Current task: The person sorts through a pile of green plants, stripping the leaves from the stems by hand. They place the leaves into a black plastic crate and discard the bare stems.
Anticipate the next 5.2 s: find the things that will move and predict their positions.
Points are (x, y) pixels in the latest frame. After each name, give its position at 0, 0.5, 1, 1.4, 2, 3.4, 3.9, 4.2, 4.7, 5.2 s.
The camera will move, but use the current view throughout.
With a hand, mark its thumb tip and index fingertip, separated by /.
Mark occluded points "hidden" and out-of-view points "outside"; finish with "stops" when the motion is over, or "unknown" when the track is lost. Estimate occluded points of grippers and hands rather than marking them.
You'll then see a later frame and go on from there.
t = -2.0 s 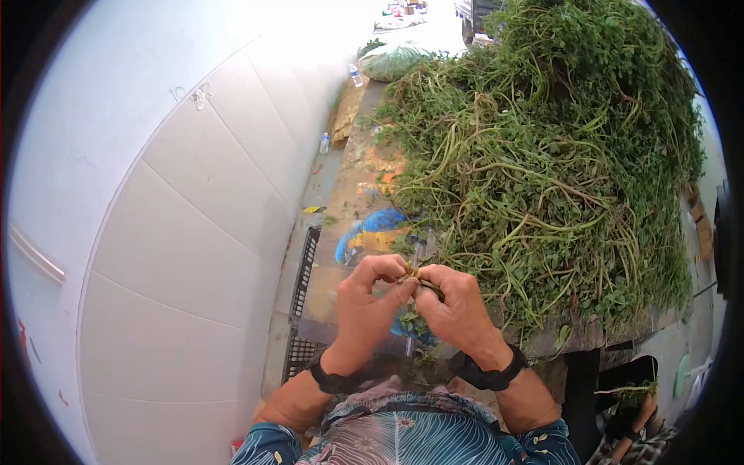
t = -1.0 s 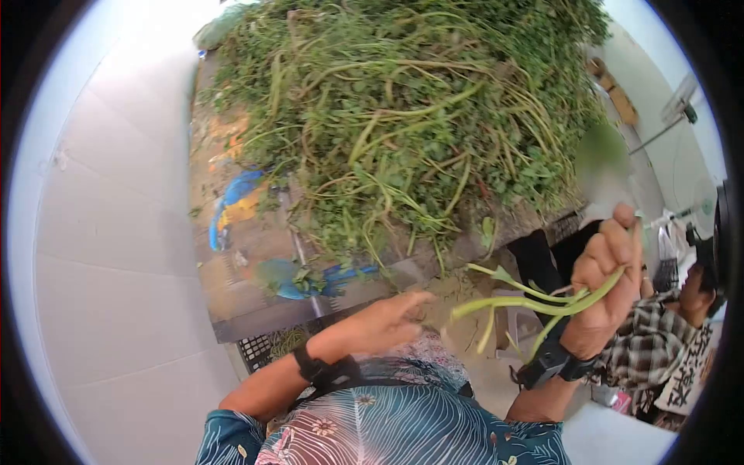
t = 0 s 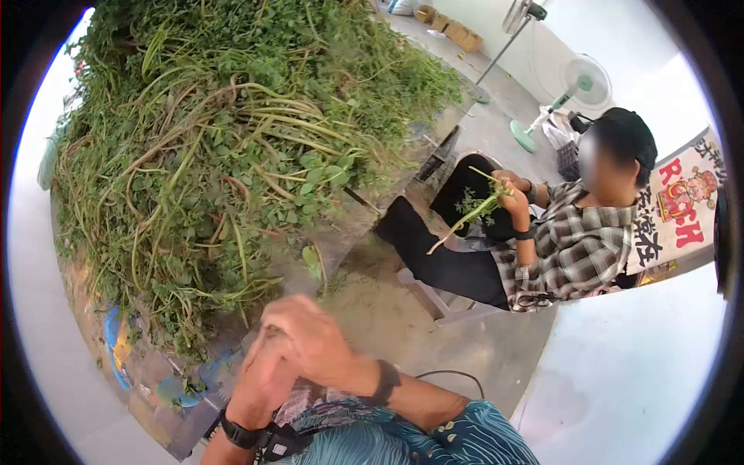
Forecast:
bunch of green stems: (320, 358) (305, 357) (268, 386) (242, 412) (211, 434) (236, 427) (239, 420) (247, 423) (254, 439) (279, 422)
left hand: (301, 351)/(299, 328) (318, 367)/(321, 374) (247, 385)/(259, 393) (219, 416)/(234, 426) (169, 448)/(202, 459) (195, 440)/(225, 446) (204, 431)/(229, 437) (208, 428)/(230, 433) (260, 432)/(266, 437) (292, 414)/(289, 415)
right hand: (270, 336)/(270, 325) (313, 357)/(297, 338) (334, 390)/(327, 386) (365, 355)/(361, 353) (266, 429)/(257, 427) (288, 415)/(292, 421) (294, 405)/(296, 406) (313, 372)/(308, 370) (319, 389)/(317, 387) (354, 354)/(352, 352)

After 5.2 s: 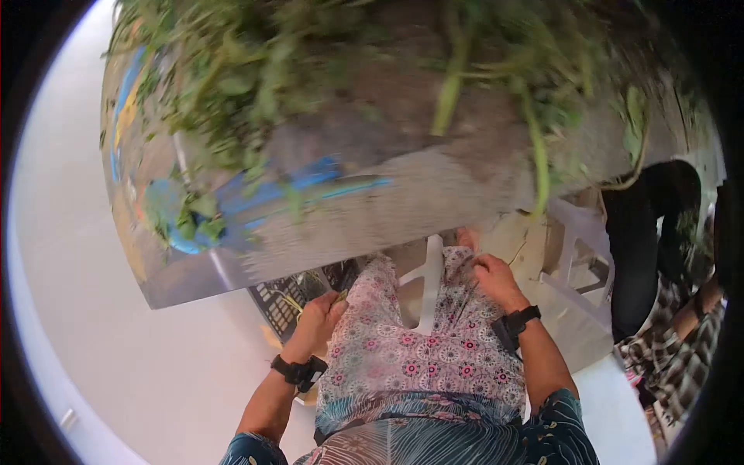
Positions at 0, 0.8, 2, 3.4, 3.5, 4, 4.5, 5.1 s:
bunch of green stems: (320, 305) hidden hidden (488, 234) (492, 240) (501, 309) (514, 448) hidden
left hand: (345, 305)/(340, 301) (371, 266)/(363, 267) (430, 214)/(429, 209) (495, 220)/(492, 218) (504, 240)/(497, 237) (528, 301)/(519, 304) outside unknown
right hand: (478, 269)/(475, 263) (500, 229)/(499, 226) (511, 303)/(508, 303) (493, 260)/(499, 248) (492, 267)/(495, 258) (520, 308)/(523, 300) (556, 374)/(565, 360) unknown

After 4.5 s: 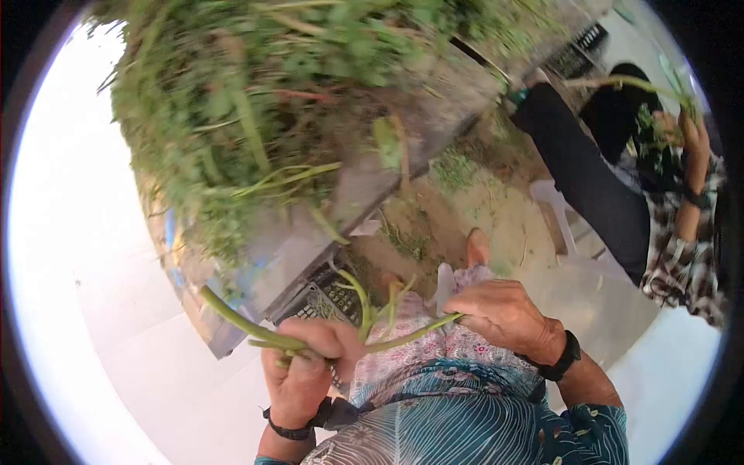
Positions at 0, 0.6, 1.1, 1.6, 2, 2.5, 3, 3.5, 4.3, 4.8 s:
bunch of green stems: (363, 344) (197, 422) (183, 449) (193, 428) (167, 420) (191, 430) (202, 428) (191, 433) (213, 411) (210, 418)
left hand: (309, 356)/(327, 346) (147, 430)/(157, 424) (131, 429)/(134, 430) (136, 404)/(138, 403) (117, 398)/(121, 394) (125, 418)/(140, 414) (135, 420)/(151, 414) (128, 414)/(138, 414) (134, 395)/(137, 399) (135, 394)/(136, 400)
right hand: (462, 322)/(452, 307) (358, 362)/(336, 353) (292, 351)/(245, 292) (230, 410)/(217, 379) (313, 361)/(299, 357) (289, 413)/(273, 385) (313, 397)/(315, 379) (413, 231)/(396, 244) (318, 351)/(315, 326) (306, 360)/(289, 314)

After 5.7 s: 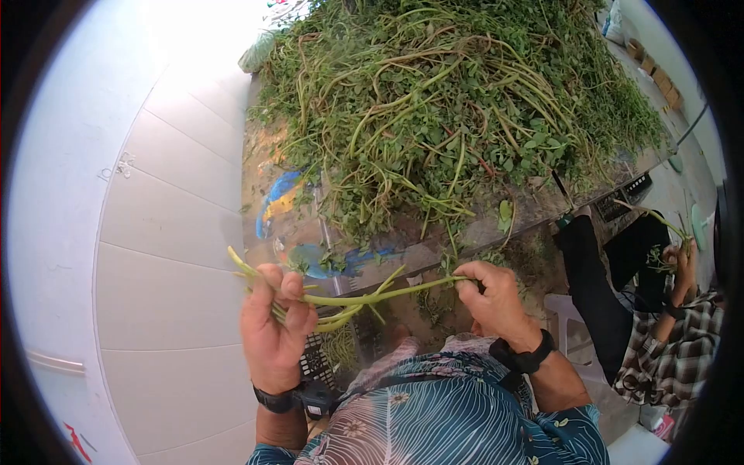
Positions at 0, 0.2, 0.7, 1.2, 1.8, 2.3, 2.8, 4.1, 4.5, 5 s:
bunch of green stems: (343, 306) (335, 309) (332, 326) (331, 327) (329, 325) (335, 332) (358, 294) (388, 289) stops
handful of stripped leaves: hidden (499, 298) (484, 293) (427, 306) (496, 326) (482, 324) (447, 326) (439, 272) (437, 280) (446, 294)
left hand: (255, 275)/(275, 277) (236, 273)/(250, 271) (249, 279)/(265, 282) (255, 278)/(271, 281) (233, 284)/(244, 290) (247, 296)/(266, 311) (367, 303)/(378, 306) (407, 300)/(406, 298) (407, 299)/(404, 296) (407, 304)/(404, 302)
right hand: (463, 286)/(460, 272) (489, 265)/(484, 261) (457, 259)/(441, 263) (413, 322)/(403, 314) (466, 305)/(458, 301) (457, 292)/(438, 286) (420, 285)/(415, 288) (429, 287)/(423, 281) (426, 298)/(421, 297) (438, 299)/(427, 284)

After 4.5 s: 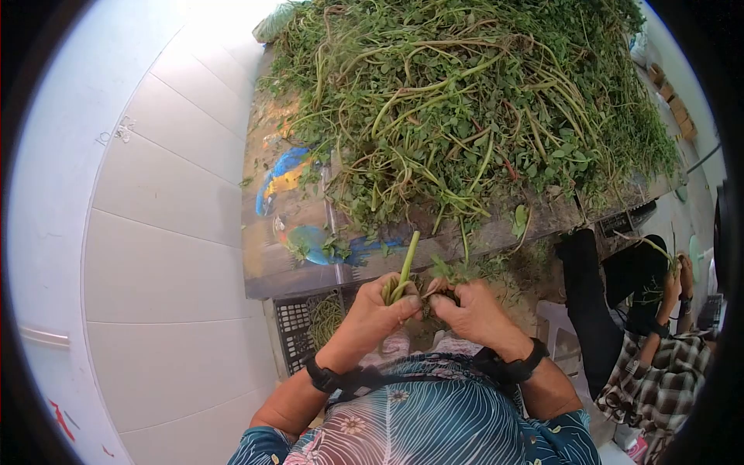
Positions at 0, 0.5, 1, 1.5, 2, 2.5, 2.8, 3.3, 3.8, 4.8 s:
bunch of green stems: (399, 286) (404, 286) (400, 291) (401, 294) (394, 298) (385, 305) (335, 305) (260, 344) (268, 358) (267, 342)
handful of stripped leaves: (449, 281) (461, 299) (461, 296) (452, 299) (454, 330) (428, 312) (454, 309) (413, 313) (373, 322) (328, 326)
left hand: (419, 300)/(415, 296) (417, 304)/(414, 302) (413, 308)/(412, 306) (413, 309)/(411, 303) (405, 318)/(401, 308) (397, 322)/(395, 314) (353, 312)/(352, 308) (260, 332)/(268, 335) (264, 343)/(269, 348) (257, 333)/(262, 331)
right hand: (436, 299)/(430, 297) (452, 303)/(442, 286) (455, 290)/(450, 282) (435, 298)/(431, 289) (434, 293)/(427, 291) (412, 312)/(407, 304) (438, 280)/(431, 274) (396, 282)/(390, 285) (360, 298)/(358, 300) (319, 304)/(321, 307)

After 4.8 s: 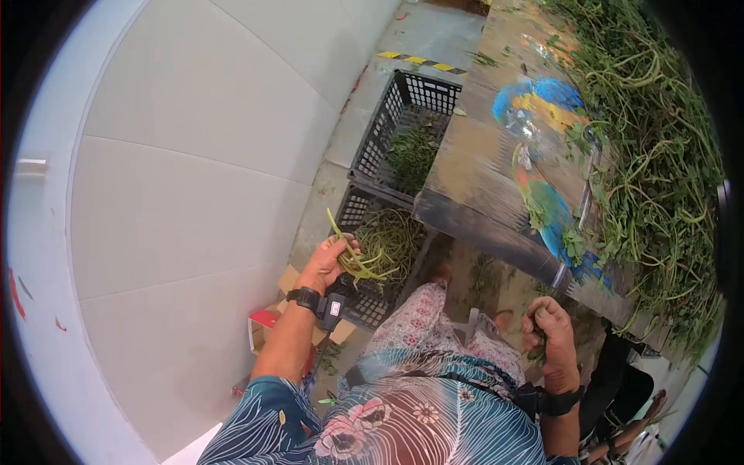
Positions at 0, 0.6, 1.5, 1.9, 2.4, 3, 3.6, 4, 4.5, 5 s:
bunch of green stems: (352, 256) (351, 255) (368, 274) hidden hidden hidden hidden hidden hidden hidden
handful of stripped leaves: (538, 343) (537, 337) (570, 355) (587, 351) (605, 345) (624, 338) (626, 336) (628, 348) (642, 321) hidden
thin brownish plant stem: hidden hidden hidden hidden (621, 251) (632, 134) (637, 153) hidden hidden hidden
forked leafy sprig: hidden hidden hidden hidden hidden hidden hidden hidden (692, 172) (685, 214)
left hand: (346, 239)/(351, 237) (347, 246)/(352, 241) (364, 254)/(367, 246) (521, 267)/(525, 251) (607, 258)/(605, 257) (600, 128)/(598, 136) (624, 218)/(621, 204) (629, 220)/(636, 201) (672, 136)/(670, 132) (676, 191)/(676, 191)
right hand: (540, 309)/(534, 310) (534, 300)/(528, 301) (573, 320)/(565, 319) (630, 274)/(630, 259) (619, 291)/(618, 273) (644, 293)/(635, 284) (643, 291)/(633, 286) (644, 303)/(636, 299) (660, 267)/(650, 263) (688, 230)/(698, 189)

